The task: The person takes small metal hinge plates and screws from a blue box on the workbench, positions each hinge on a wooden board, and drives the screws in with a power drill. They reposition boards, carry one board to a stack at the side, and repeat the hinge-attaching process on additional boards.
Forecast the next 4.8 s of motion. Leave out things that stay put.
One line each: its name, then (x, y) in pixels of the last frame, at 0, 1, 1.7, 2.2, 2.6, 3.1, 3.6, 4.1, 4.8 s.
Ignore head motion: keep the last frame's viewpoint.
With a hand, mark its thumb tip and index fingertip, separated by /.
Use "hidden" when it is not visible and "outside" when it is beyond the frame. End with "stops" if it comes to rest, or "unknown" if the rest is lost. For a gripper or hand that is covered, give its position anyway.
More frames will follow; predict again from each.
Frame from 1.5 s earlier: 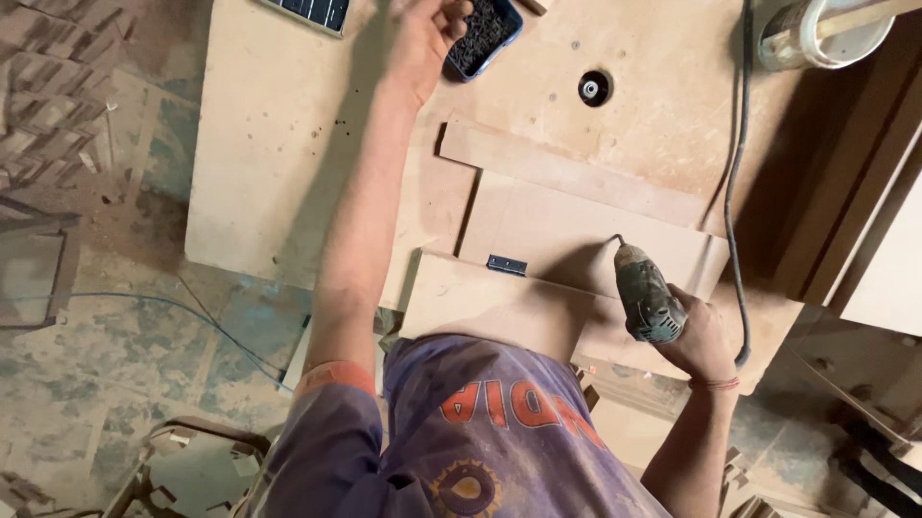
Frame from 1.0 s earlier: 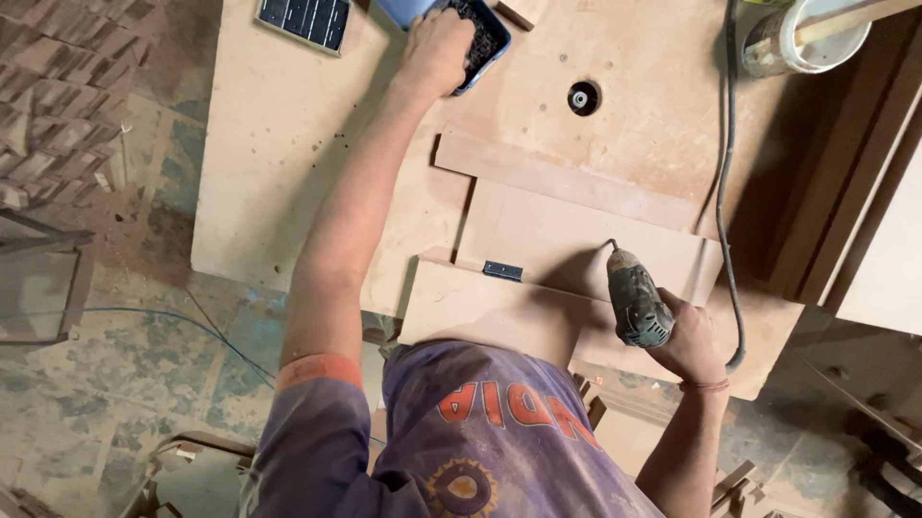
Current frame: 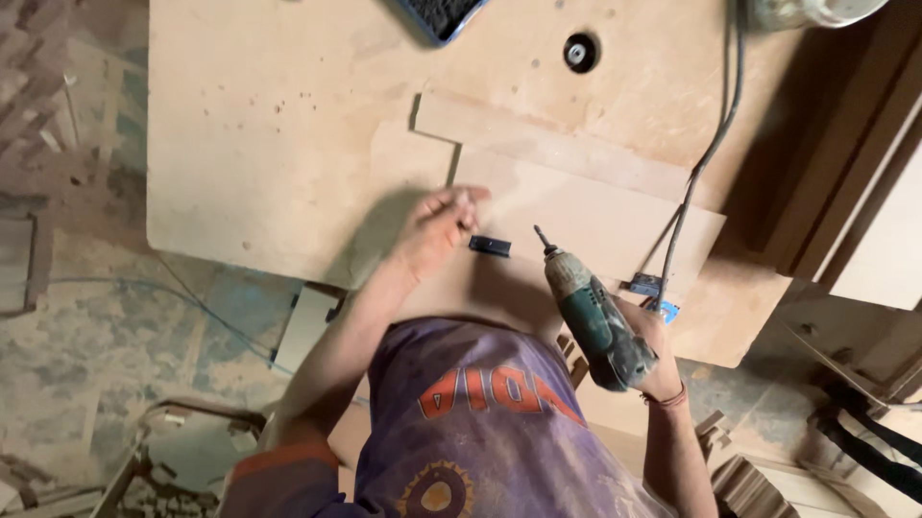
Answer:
teal corded power drill: (594, 322) (586, 365) (550, 316) (543, 315) (545, 303) (550, 304) (547, 297) (536, 286) (612, 294)
small black screw: (474, 211) (507, 287) (491, 247) (490, 243) hidden hidden hidden hidden hidden
left hand: (466, 198)/(476, 193) (501, 269)/(497, 281) (474, 272)/(481, 243) (470, 262)/(477, 236) (485, 261)/(473, 235) (483, 255)/(467, 237) (482, 256)/(465, 236) (482, 259)/(467, 242) (442, 219)/(435, 208)
right hand: (594, 339)/(592, 307) (586, 369)/(595, 358) (553, 336)/(551, 300) (545, 337)/(545, 297) (551, 331)/(554, 281) (573, 336)/(578, 273) (569, 324)/(577, 279) (551, 310)/(543, 256) (606, 330)/(603, 290)

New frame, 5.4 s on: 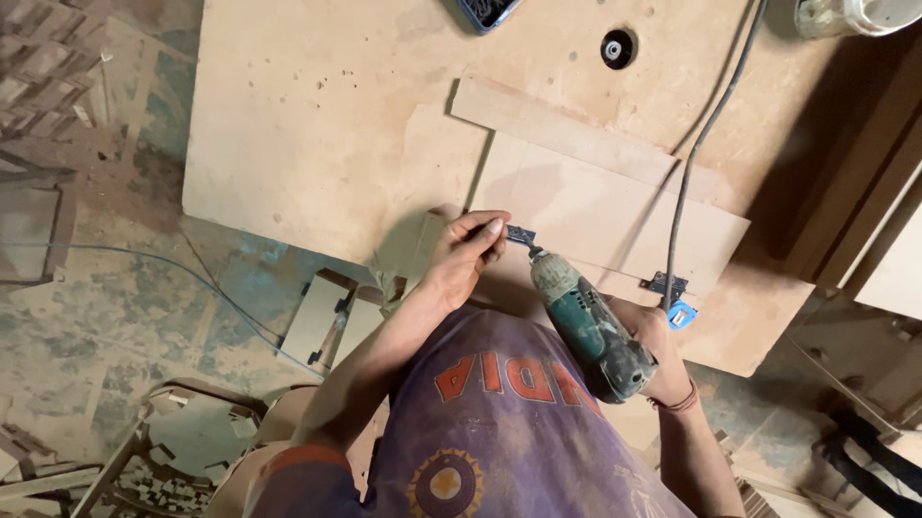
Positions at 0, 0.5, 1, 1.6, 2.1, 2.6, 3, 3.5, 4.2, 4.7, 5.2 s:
teal corded power drill: (589, 327) (589, 350) (560, 321) (568, 303) (557, 292) (559, 285) (563, 281) (548, 296) (645, 157) (669, 88) (669, 88)
short plain wooden board: (497, 276) (497, 276) (497, 276) (497, 276) (497, 276) (497, 276) (497, 276) (497, 276) (497, 276) (500, 272) (457, 280)
small black screw: (510, 237) (511, 260) (508, 244) (510, 243) hidden hidden hidden hidden hidden hidden hidden
left hand: (497, 224)/(505, 222) (508, 243)/(503, 257) (508, 250)/(520, 250) (507, 250)/(519, 246) (551, 323)/(572, 275) (567, 300)/(580, 261) (572, 291)/(580, 251) (509, 316)/(535, 243) (500, 241)/(494, 230) (479, 230)/(474, 221) (421, 238)/(417, 219)
right hand: (591, 345)/(592, 316) (589, 359)/(598, 345) (557, 334)/(556, 290) (559, 314)/(556, 278) (561, 322)/(568, 297) (557, 323)/(565, 290) (570, 315)/(572, 284) (564, 298)/(544, 250) (680, 175)/(689, 149) (634, 183)/(661, 150) (503, 313)/(535, 308)

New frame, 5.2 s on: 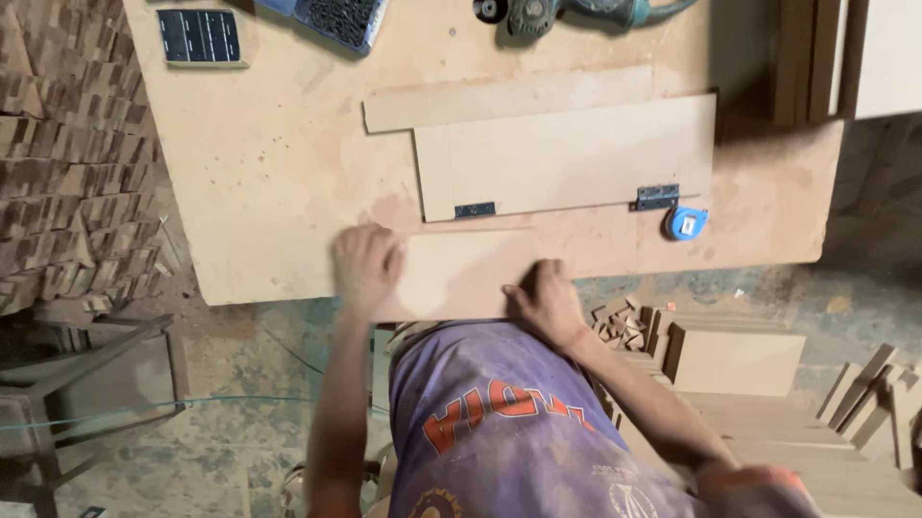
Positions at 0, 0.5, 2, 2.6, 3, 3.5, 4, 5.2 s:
wooden board with two black hinges: (568, 160) (567, 157) (575, 154) (597, 251) (598, 225) (596, 217) (597, 216) (582, 239)
short plain wooden board: (454, 275) (331, 263) stops
left hand: (398, 248)/(385, 232) (476, 228)/(472, 212) (491, 227)/(489, 216) (496, 251)/(486, 248) (499, 263)/(494, 258) (506, 277)/(524, 265) (482, 269)/(479, 265) (473, 276)/(482, 274)
right hand: (508, 288)/(541, 272) (512, 271)/(513, 252) (686, 208)/(675, 196) (727, 218)/(728, 213) (734, 229)/(738, 228) (735, 221)/(740, 220) (737, 212)/(741, 215) (742, 244)/(742, 221)

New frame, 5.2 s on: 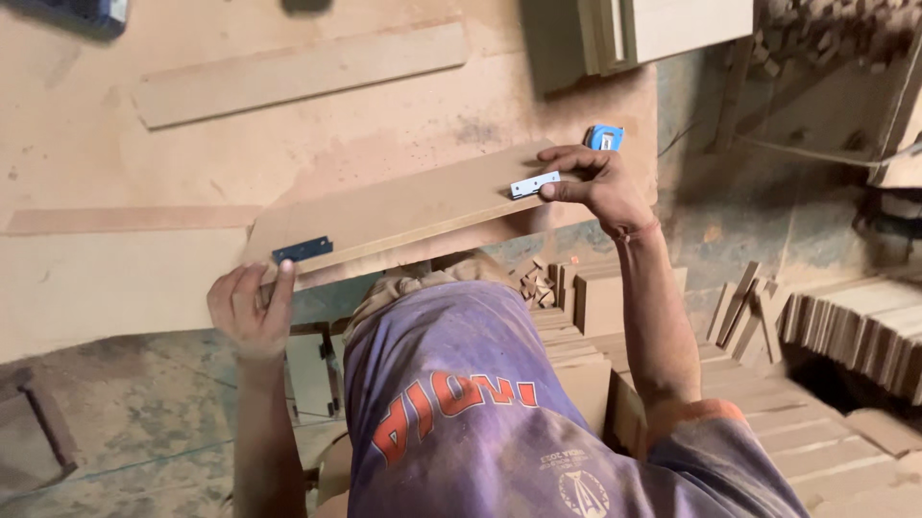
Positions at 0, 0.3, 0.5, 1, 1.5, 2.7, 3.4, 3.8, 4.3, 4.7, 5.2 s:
wooden board with two black hinges: (411, 210) (415, 214) (416, 213) (425, 196) (436, 187) (411, 123) (109, 468) (187, 421) (238, 366) (262, 371) (281, 383)
left hand: (285, 266)/(289, 263) (281, 275)/(294, 273) (274, 284)/(309, 271) (272, 272)/(322, 245) (330, 242)/(304, 209) (315, 331)/(297, 320) (268, 425)/(272, 402) (278, 420)/(294, 408) (314, 386)/(320, 381) (309, 420)/(305, 435) (323, 438)/(326, 441)
right hand: (545, 194)/(543, 171) (552, 211)/(550, 182) (556, 216)/(555, 185) (563, 198)/(559, 170) (567, 171)/(562, 149) (522, 27)/outside (179, 455)/(184, 440) (155, 426)/(182, 404) (223, 373)/(226, 343) (249, 377)/(245, 359) (265, 382)/(261, 367)

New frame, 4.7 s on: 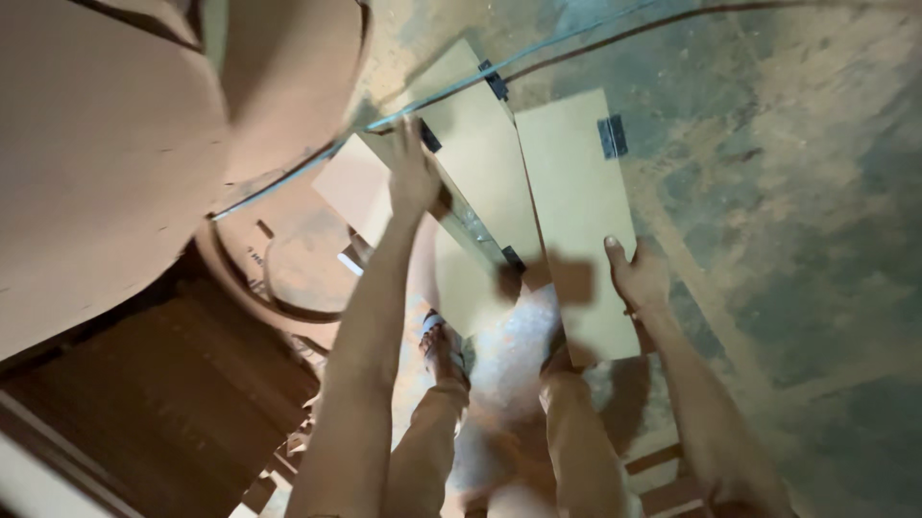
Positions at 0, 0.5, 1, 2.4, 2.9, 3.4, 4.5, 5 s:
wooden board with two black hinges: (579, 230) (526, 181) (493, 176) (480, 169) (484, 179) (512, 197) (622, 428) (464, 415)
wooden board with two black hinges: (473, 151) (473, 151) hidden hidden hidden (519, 205) (631, 426) (481, 401)
left hand: (429, 147)/(412, 98) (373, 89)/(360, 82) (401, 114)/(372, 101) (395, 76)/(360, 62) (476, 182)/(453, 185) (505, 197)/(492, 208) (565, 411)/(569, 403) (428, 371)/(405, 342)
right hand: (602, 226)/(622, 236) (563, 198)/(583, 197) (539, 198)/(561, 183) (517, 184)/(548, 159) (524, 190)/(556, 174) (519, 194)/(538, 173) (629, 415)/(648, 409) (492, 461)/(511, 411)

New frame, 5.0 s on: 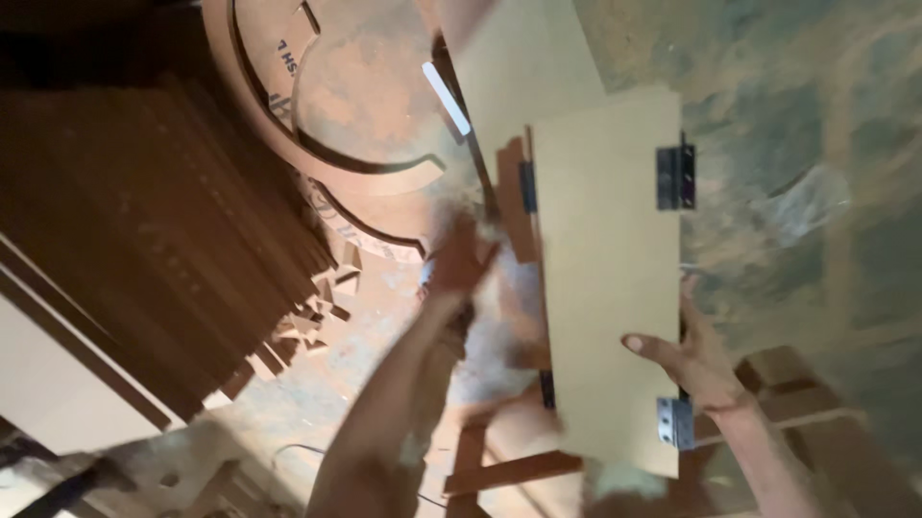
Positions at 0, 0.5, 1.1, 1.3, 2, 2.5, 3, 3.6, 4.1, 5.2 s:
wooden board with two black hinges: (609, 278) (431, 199) (374, 159) (371, 150) (356, 139) (404, 176) hidden hidden hidden hidden
wooden board with two black hinges: (576, 285) (423, 210) (372, 169) (367, 160) (353, 150) hidden hidden hidden hidden hidden
large curved wooden strip: (274, 137) (274, 160) (271, 160) (271, 160) (271, 160) (271, 160) hidden hidden hidden hidden
left hand: (506, 245)/(480, 205) (369, 232)/(353, 209) (392, 192)/(399, 199) (388, 186)/(394, 192) (387, 174)/(375, 167) (432, 353)/(413, 327) outside outside outside outside
right hand: (630, 340)/(642, 291) (455, 239)/(478, 215) (410, 188)/(422, 161) (405, 177)/(422, 151) (394, 155)/(426, 141) (501, 370)/(515, 357) outside outside outside outside

